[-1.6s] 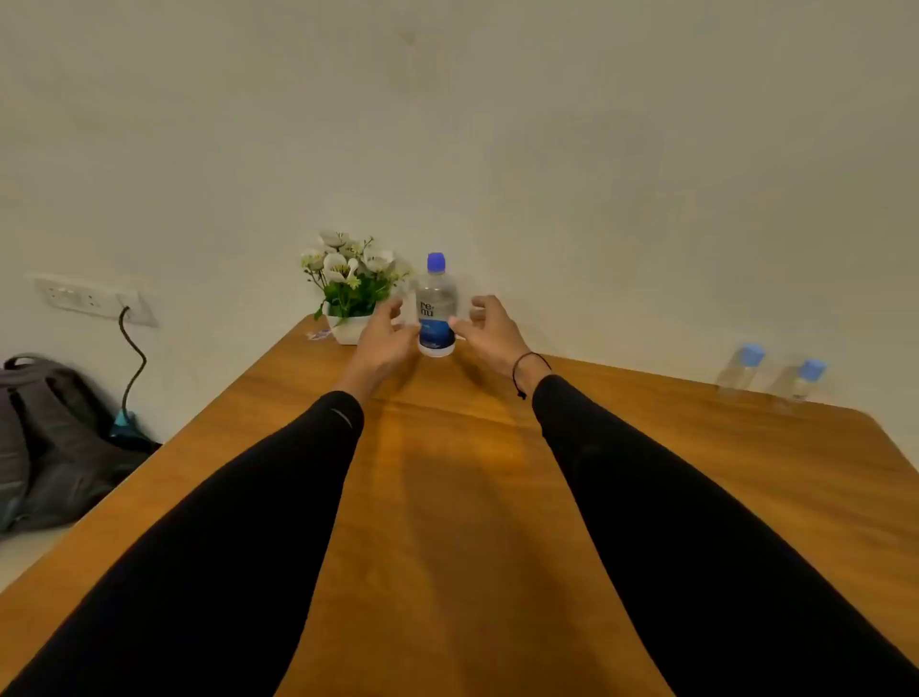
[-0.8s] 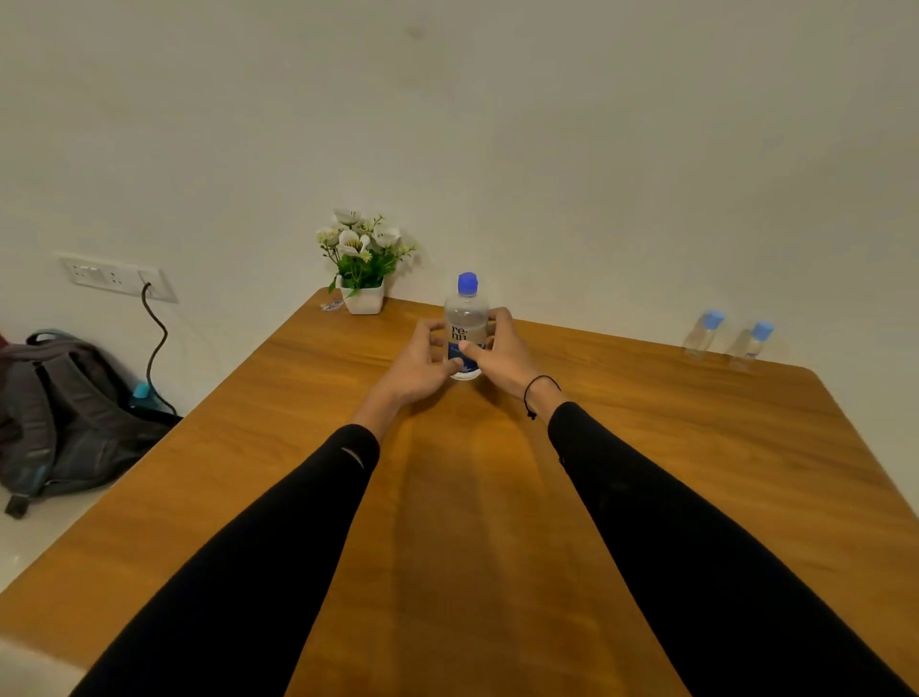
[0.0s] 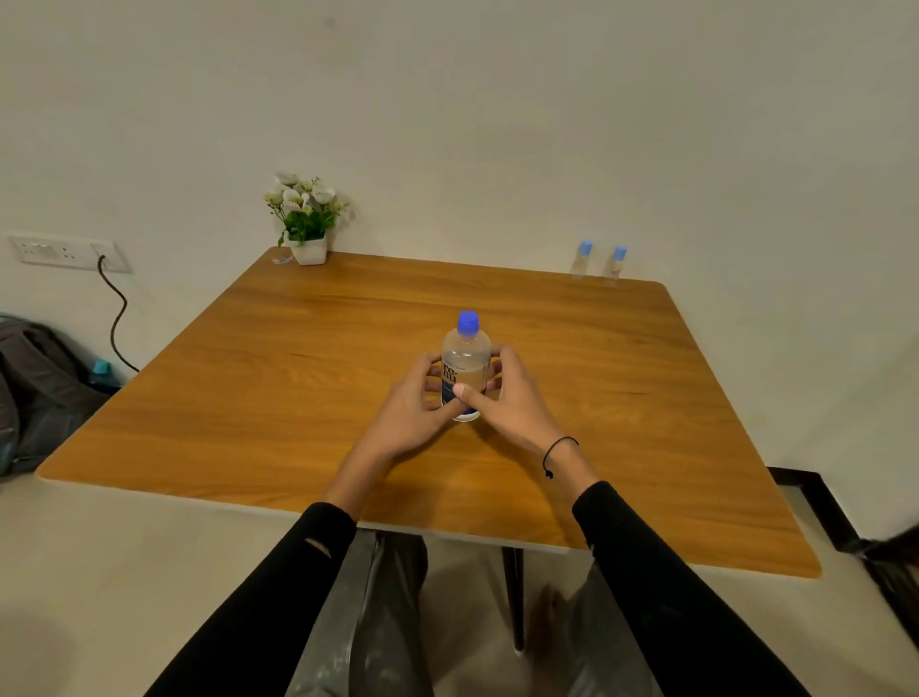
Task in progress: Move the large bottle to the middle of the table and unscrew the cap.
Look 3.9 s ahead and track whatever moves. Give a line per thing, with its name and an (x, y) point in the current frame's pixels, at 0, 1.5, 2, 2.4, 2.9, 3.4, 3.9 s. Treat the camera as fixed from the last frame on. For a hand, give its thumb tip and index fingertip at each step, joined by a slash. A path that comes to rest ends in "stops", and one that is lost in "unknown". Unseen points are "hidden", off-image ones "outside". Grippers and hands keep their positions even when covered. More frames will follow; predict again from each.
left hand: (468, 398)/(454, 354) (485, 373)/(463, 331) (485, 374)/(464, 331) (485, 373)/(466, 325) (483, 374)/(463, 329) stops
right hand: (453, 386)/(478, 353) (441, 346)/(452, 311) (459, 331)/(463, 322) (467, 360)/(457, 320) (442, 364)/(445, 299) (442, 338)/(466, 310) (464, 349)/(463, 314)

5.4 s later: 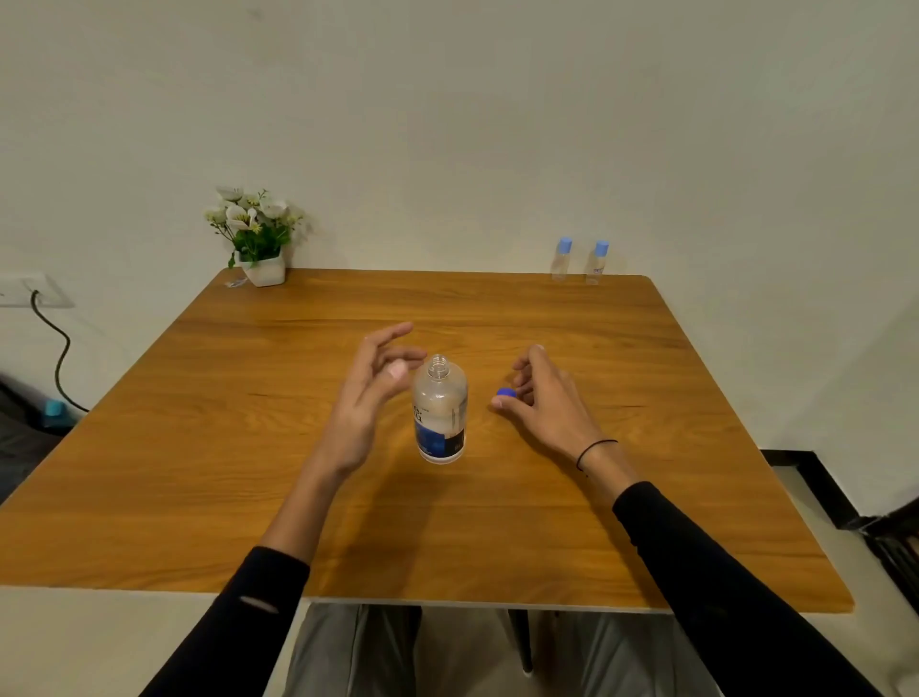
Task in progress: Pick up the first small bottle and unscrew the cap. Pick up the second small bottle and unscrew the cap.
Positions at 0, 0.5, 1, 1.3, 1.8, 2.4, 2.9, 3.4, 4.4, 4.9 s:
small clear bottle: (560, 264) (560, 264) (559, 262) (520, 279) (454, 308) (480, 310) (485, 309) (543, 352) (533, 367) (533, 367)
small light blue cap: (564, 246) (564, 246) (564, 245) (524, 257) (447, 270) (477, 267) (453, 240) (401, 355) (413, 365) (413, 365)
left hand: (408, 363)/(409, 327) (479, 296)/(477, 296) (506, 279)/(504, 276) (489, 275)/(490, 263) (451, 270)/(462, 251) (468, 278)/(481, 243) (476, 244)/(467, 229) (416, 364)/(408, 355) (443, 299)/(433, 283) (467, 281)/(461, 274)
right hand: (491, 400)/(514, 372) (542, 308)/(558, 300) (552, 257)/(566, 261) (511, 273)/(524, 283) (434, 305)/(459, 305) (454, 305)/(498, 313) (465, 316)/(501, 321) (525, 355)/(540, 356) (576, 307)/(610, 282) (585, 264)/(602, 263)

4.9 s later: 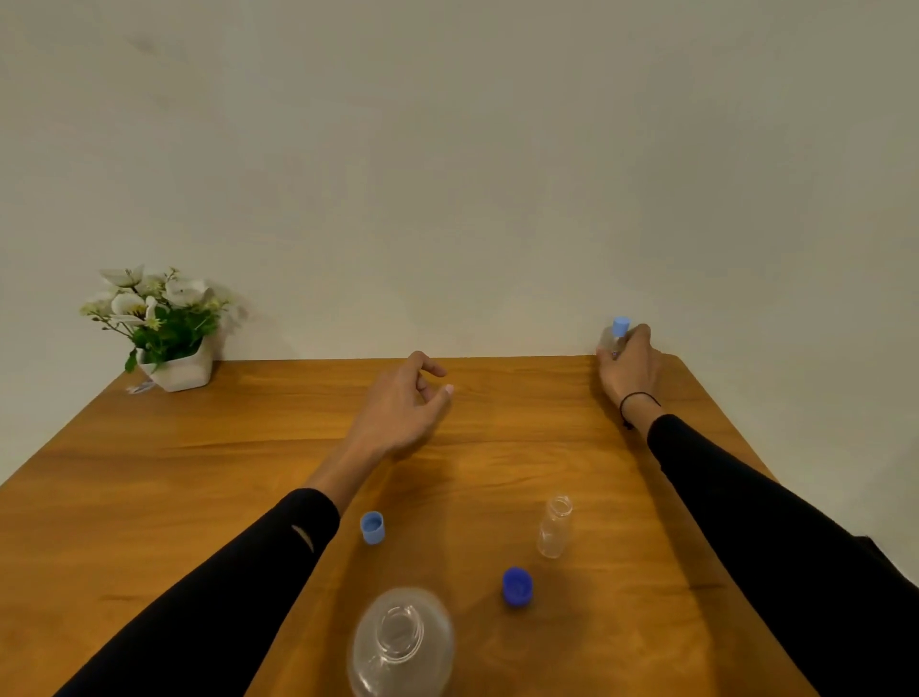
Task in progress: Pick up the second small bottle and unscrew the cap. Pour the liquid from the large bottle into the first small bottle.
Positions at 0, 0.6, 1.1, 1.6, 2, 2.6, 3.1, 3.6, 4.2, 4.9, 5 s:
small clear bottle: (615, 349) (532, 382) (532, 500) (525, 519) (504, 517) (570, 569) (560, 599) (453, 672) (235, 652) outside outside
small light blue cap: (620, 328) (528, 330) (524, 433) (534, 482) (423, 430) (342, 545) (310, 590) stops
left hand: (450, 384)/(442, 373) (517, 348)/(519, 317) (537, 447)/(531, 383) (506, 483)/(538, 413) (480, 422)/(432, 415) (327, 584)/(311, 588) (316, 587)/(267, 518) outside/(265, 668) (272, 651)/(274, 573) outside/(284, 664) outside/(298, 650)
right hand: (600, 346)/(622, 344) (513, 381)/(529, 361) (478, 518)/(524, 482) (469, 511)/(535, 495) (463, 539)/(524, 517) (530, 577)/(569, 562) (513, 616)/(550, 594) outside/(473, 650) outside/(470, 557) outside/(399, 597) outside/(383, 606)

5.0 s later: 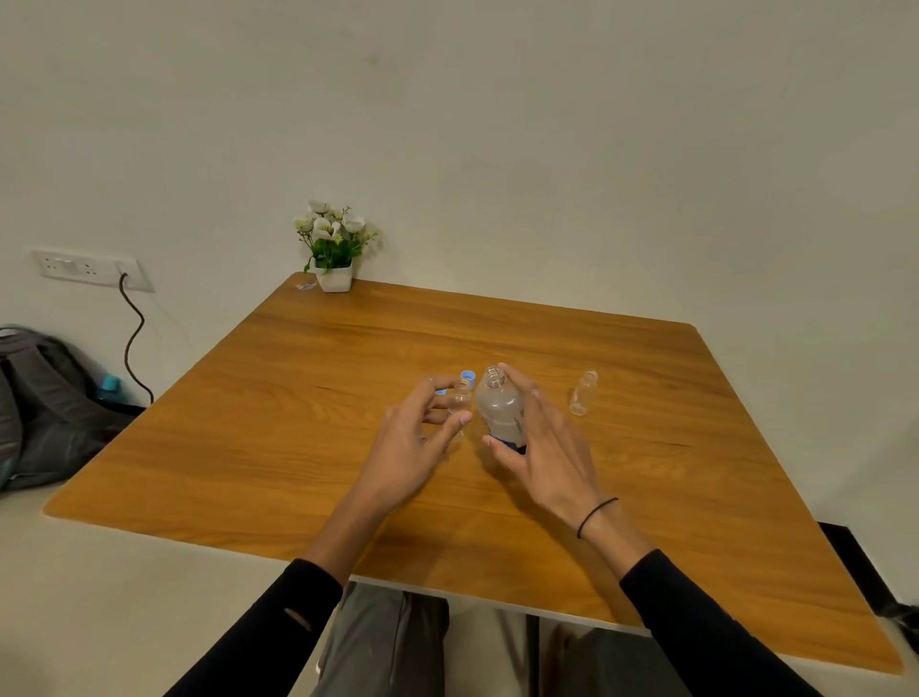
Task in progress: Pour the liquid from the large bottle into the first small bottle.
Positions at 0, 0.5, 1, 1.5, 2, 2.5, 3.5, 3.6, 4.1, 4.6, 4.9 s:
large clear bottle with blue label: (504, 414) (516, 420) (521, 419) (528, 417) (534, 417) (538, 413) (540, 410) (539, 410) (540, 406) stops
left hand: (468, 409)/(462, 377) (474, 410)/(470, 376) (481, 418)/(476, 382) stops
right hand: (482, 437)/(504, 365) (506, 450)/(509, 372) (512, 450)/(511, 374) (524, 452)/(513, 376) (532, 455)/(512, 376) (540, 450)/(516, 377) (541, 443)/(511, 372) (542, 442)/(510, 372) (543, 436)/(511, 368) stops

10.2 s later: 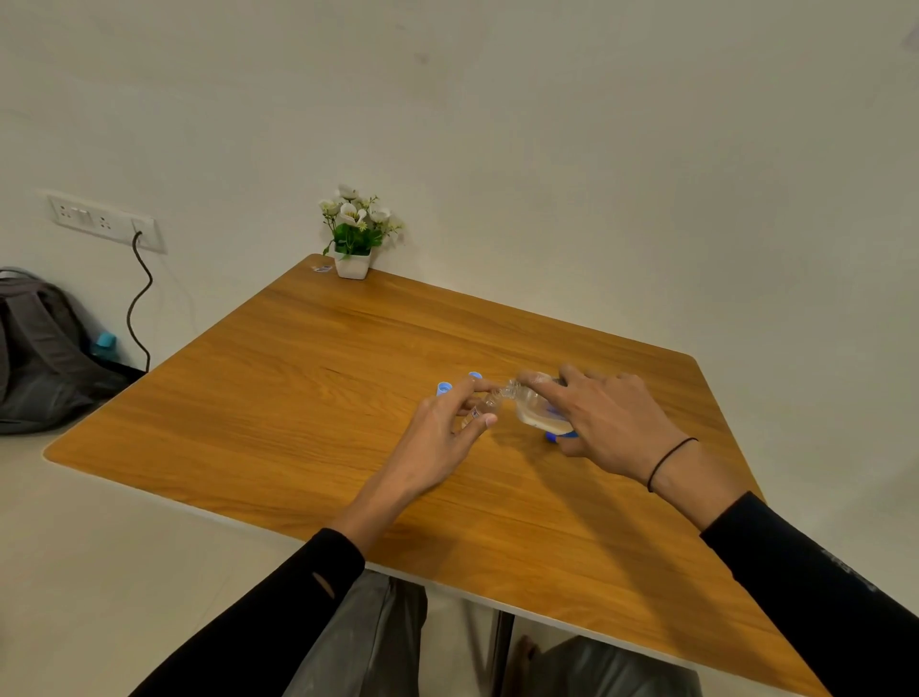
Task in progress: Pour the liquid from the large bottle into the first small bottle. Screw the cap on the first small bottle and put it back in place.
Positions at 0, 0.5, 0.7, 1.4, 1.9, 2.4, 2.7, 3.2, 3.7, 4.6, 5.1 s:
large clear bottle with blue label: (549, 410) (545, 417) (542, 418) (535, 429) stops
small clear bottle: (482, 405) (488, 400) (494, 393) (462, 386) (425, 378) (395, 376) (379, 379) (379, 387) (389, 385) (400, 392) (405, 392)
small light blue cap: (444, 388) (444, 388) (444, 388) (444, 388) (444, 388) (434, 376) (428, 369) (418, 357) (399, 349) (410, 363) (414, 368)
left hand: (493, 411)/(500, 380) (500, 403)/(507, 371) (501, 393)/(502, 366) (469, 390)/(466, 359) (431, 381)/(426, 356) (399, 379)/(395, 353) (383, 383)/(380, 357) (384, 390)/(380, 365) (396, 385)/(392, 360) (409, 396)/(411, 373) (418, 394)/(416, 371)
right hand: (551, 439)/(524, 365) (534, 446)/(532, 370) (521, 446)/(535, 369) (497, 451)/(559, 381) (524, 390)/(555, 374) (446, 366)/(440, 353) (435, 395)/(428, 388) (419, 354)/(408, 346) (397, 349)/(411, 344) (394, 369)/(424, 348) (432, 368)/(416, 362)

